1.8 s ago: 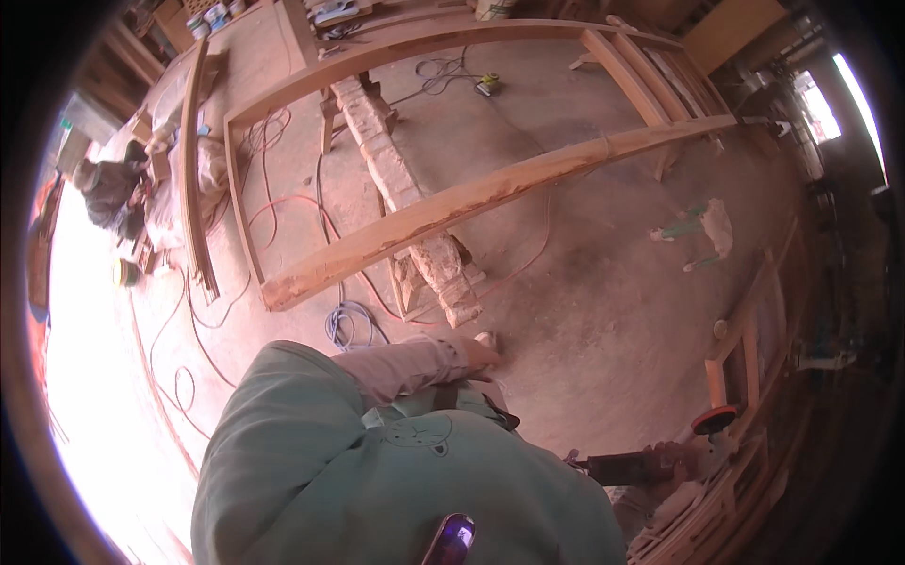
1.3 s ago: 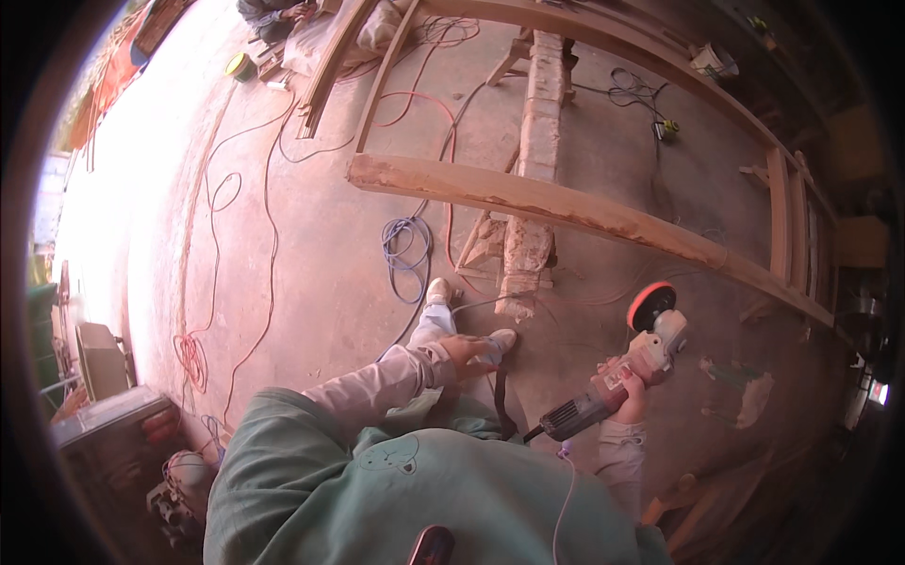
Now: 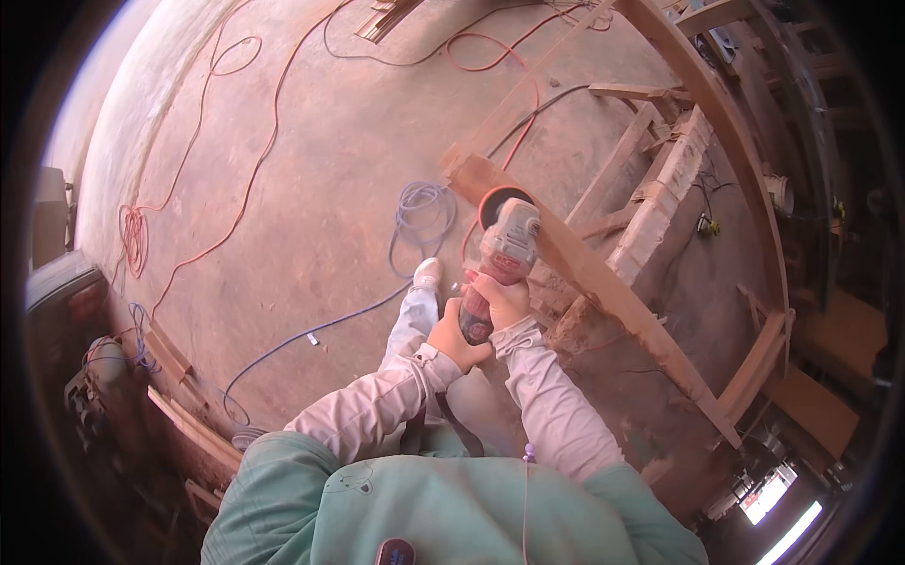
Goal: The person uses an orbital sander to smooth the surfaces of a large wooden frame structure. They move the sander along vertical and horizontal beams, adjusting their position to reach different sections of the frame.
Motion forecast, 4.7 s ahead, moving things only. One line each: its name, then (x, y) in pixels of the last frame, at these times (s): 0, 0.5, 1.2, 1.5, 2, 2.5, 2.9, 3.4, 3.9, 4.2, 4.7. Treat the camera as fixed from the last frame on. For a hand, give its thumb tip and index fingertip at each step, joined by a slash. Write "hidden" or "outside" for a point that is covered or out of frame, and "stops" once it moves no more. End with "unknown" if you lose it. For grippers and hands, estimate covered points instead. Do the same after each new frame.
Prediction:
orbital sander with orange-rimmed disc: (502, 264) (514, 257) (519, 254) (533, 273) (518, 281) (514, 287) (508, 288) (511, 285) (510, 280) (564, 317) (586, 351)
left hand: (488, 344)/(464, 304) (505, 341)/(475, 302) (500, 337)/(475, 296) (506, 350)/(484, 308) (489, 357)/(470, 312) (486, 362)/(464, 319) (480, 366)/(463, 322) (498, 366)/(475, 325) (506, 365)/(483, 322) (525, 386)/(511, 343) (542, 406)/(533, 367)
right hand: (475, 274)/(483, 261) (485, 270)/(488, 263) (495, 257)/(499, 251) (507, 275)/(507, 270) (483, 285)/(486, 281) (472, 293)/(477, 285) (469, 292)/(478, 287) (483, 295)/(489, 288) (490, 291)/(498, 289) (536, 322)/(537, 318) (566, 352)/(562, 347)

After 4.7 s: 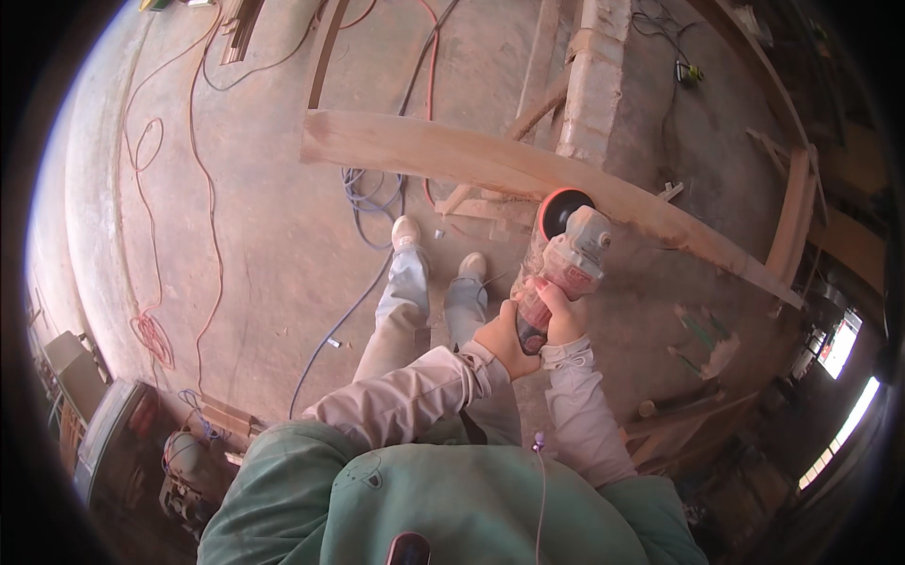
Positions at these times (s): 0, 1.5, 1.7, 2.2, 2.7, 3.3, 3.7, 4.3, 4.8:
orbital sander with orange-rimmed disc: (566, 268) (586, 259) (506, 227) (403, 212) (369, 198) (429, 233) (593, 274) (575, 250) (596, 267)
left hand: (536, 351)/(511, 308) (566, 342)/(538, 293) (515, 323)/(476, 281) (448, 305)/(406, 274) (425, 288)/(384, 261) (478, 325)/(436, 290) (593, 354)/(558, 315) (600, 332)/(566, 292) (605, 344)/(572, 312)
right hand: (534, 281)/(531, 274) (567, 269)/(563, 262) (478, 247)/(480, 232) (367, 245)/(377, 219) (339, 229)/(352, 206) (410, 264)/(431, 235) (576, 290)/(575, 276) (564, 274)/(570, 251) (587, 282)/(585, 271)

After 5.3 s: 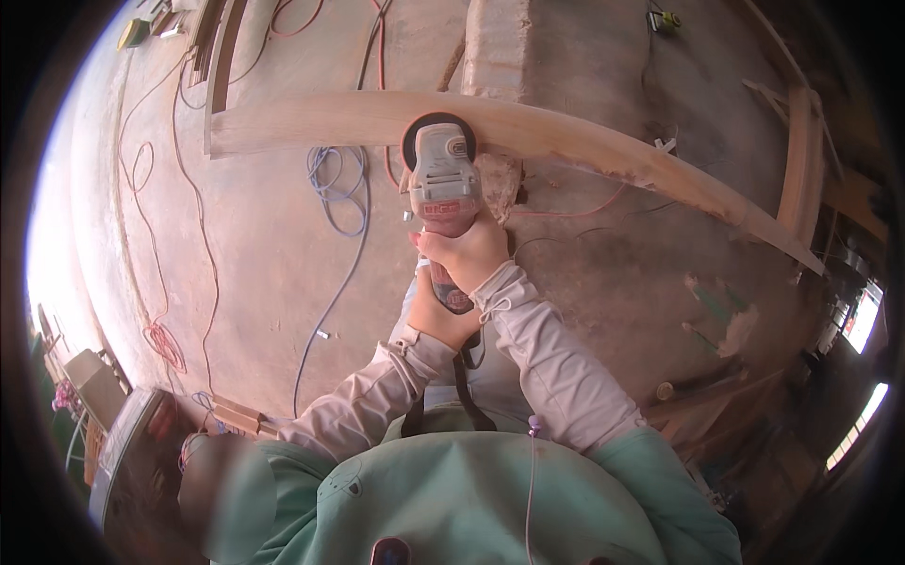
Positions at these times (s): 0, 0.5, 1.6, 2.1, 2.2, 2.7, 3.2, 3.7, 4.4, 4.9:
orbital sander with orange-rimmed disc: (447, 212) (595, 245) (603, 232) (524, 212) (562, 221) (668, 236) (675, 240) (681, 229) (406, 184) (602, 199)
left hand: (500, 305)/(456, 264) (554, 314)/(526, 261) (633, 234)/(582, 246) (531, 200)/(513, 204) (576, 211)/(553, 209) (687, 241)/(646, 243) (692, 248)/(648, 248) (705, 237)/(653, 240) (396, 168)/(404, 184) (616, 202)/(585, 207)
right hand: (429, 239)/(446, 216) (573, 242)/(570, 234) (589, 247)/(594, 236) (512, 235)/(535, 216) (546, 238)/(562, 223) (650, 244)/(648, 235) (667, 253)/(665, 244) (665, 242)/(667, 231) (393, 212)/(429, 189) (587, 221)/(592, 207)

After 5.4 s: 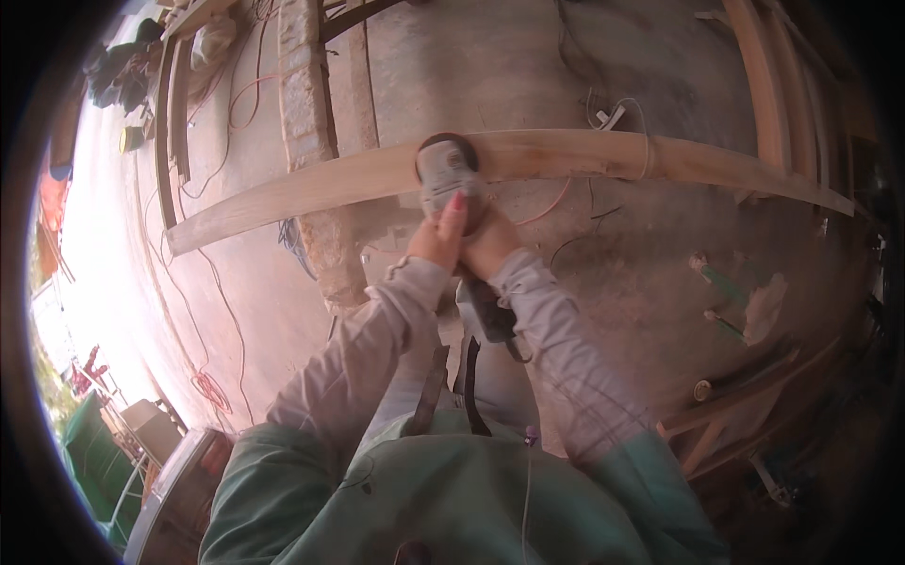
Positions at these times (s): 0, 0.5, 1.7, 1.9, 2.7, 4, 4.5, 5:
orbital sander with orange-rimmed disc: (461, 208) (565, 202) (409, 223) (306, 239) (676, 226) (709, 272) (621, 239) (536, 227)
black power cord: (648, 155) (648, 155) (648, 155) (648, 155) (559, 363) (410, 146) (387, 149) (387, 149)
left hand: (466, 198)/(467, 213) (576, 198)/(542, 215) (407, 227)/(416, 237) (286, 239)/(323, 244) (542, 249)/(524, 236) (408, 200)/(412, 201) (521, 285)/(519, 273) (543, 221)/(537, 230)
right hand: (446, 232)/(475, 211) (535, 223)/(547, 207) (391, 260)/(412, 234) (300, 268)/(326, 238) (674, 224)/(661, 206) (710, 284)/(699, 266) (607, 257)/(603, 238) (521, 249)/(539, 235)

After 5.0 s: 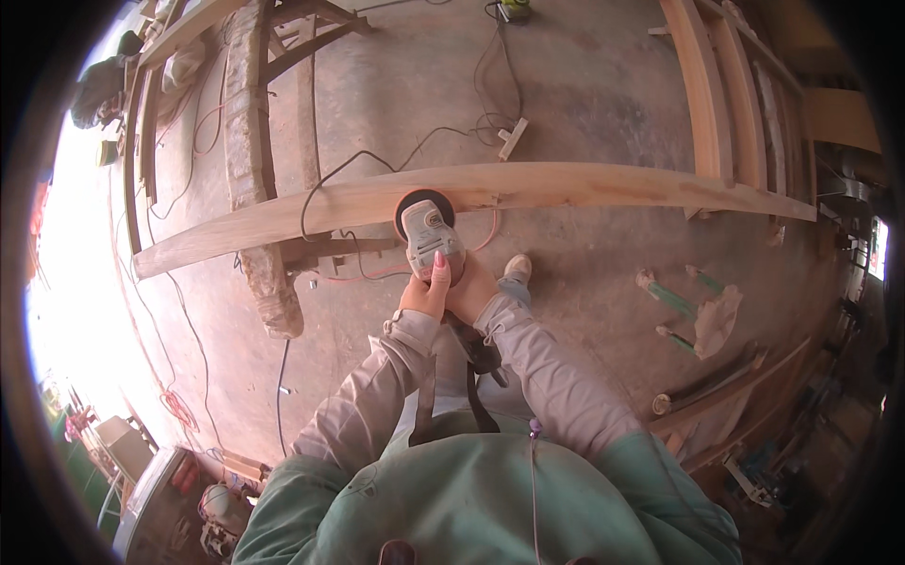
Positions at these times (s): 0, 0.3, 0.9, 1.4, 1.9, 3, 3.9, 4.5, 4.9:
orbital sander with orange-rimmed disc: (443, 260) (525, 250) (497, 244) (473, 249) (629, 234) (620, 241) (582, 235) (596, 223) (704, 236)
left hand: (443, 256)/(446, 263) (546, 249)/(536, 255) (508, 245)/(502, 247) (484, 240)/(486, 250) (648, 235)/(624, 242) (637, 240)/(619, 242) (589, 243)/(571, 240) (607, 222)/(591, 224) (715, 238)/(698, 240)
right hand: (427, 282)/(450, 267) (514, 271)/(525, 259) (483, 273)/(501, 253) (468, 268)/(491, 253) (615, 246)/(611, 235) (618, 253)/(617, 244) (576, 257)/(578, 245) (601, 240)/(606, 233) (705, 246)/(700, 239)

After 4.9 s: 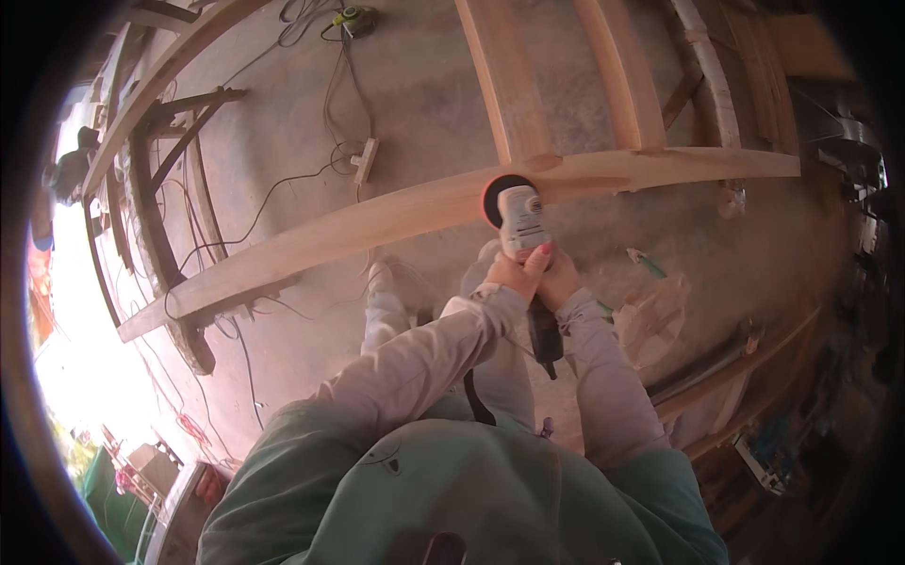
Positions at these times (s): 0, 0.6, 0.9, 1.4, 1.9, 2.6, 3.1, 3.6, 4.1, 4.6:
orbital sander with orange-rimmed disc: (527, 246) (406, 256) (502, 236) (396, 271) (427, 254) (539, 247) (564, 234) (645, 233) (558, 240) (588, 227)
left hand: (542, 248)/(530, 250) (416, 255)/(420, 255) (502, 242)/(491, 247) (399, 276)/(411, 272) (432, 255)/(439, 253) (555, 246)/(559, 248) (588, 237)/(579, 238) (657, 235)/(629, 243) (574, 244)/(555, 245) (593, 228)/(571, 238)
right hand: (515, 265)/(525, 250) (411, 274)/(433, 261) (470, 263)/(478, 248) (392, 294)/(418, 271) (430, 275)/(454, 255) (547, 261)/(557, 253) (562, 255)/(569, 239) (634, 246)/(632, 238) (549, 261)/(555, 242) (576, 240)/(573, 232)

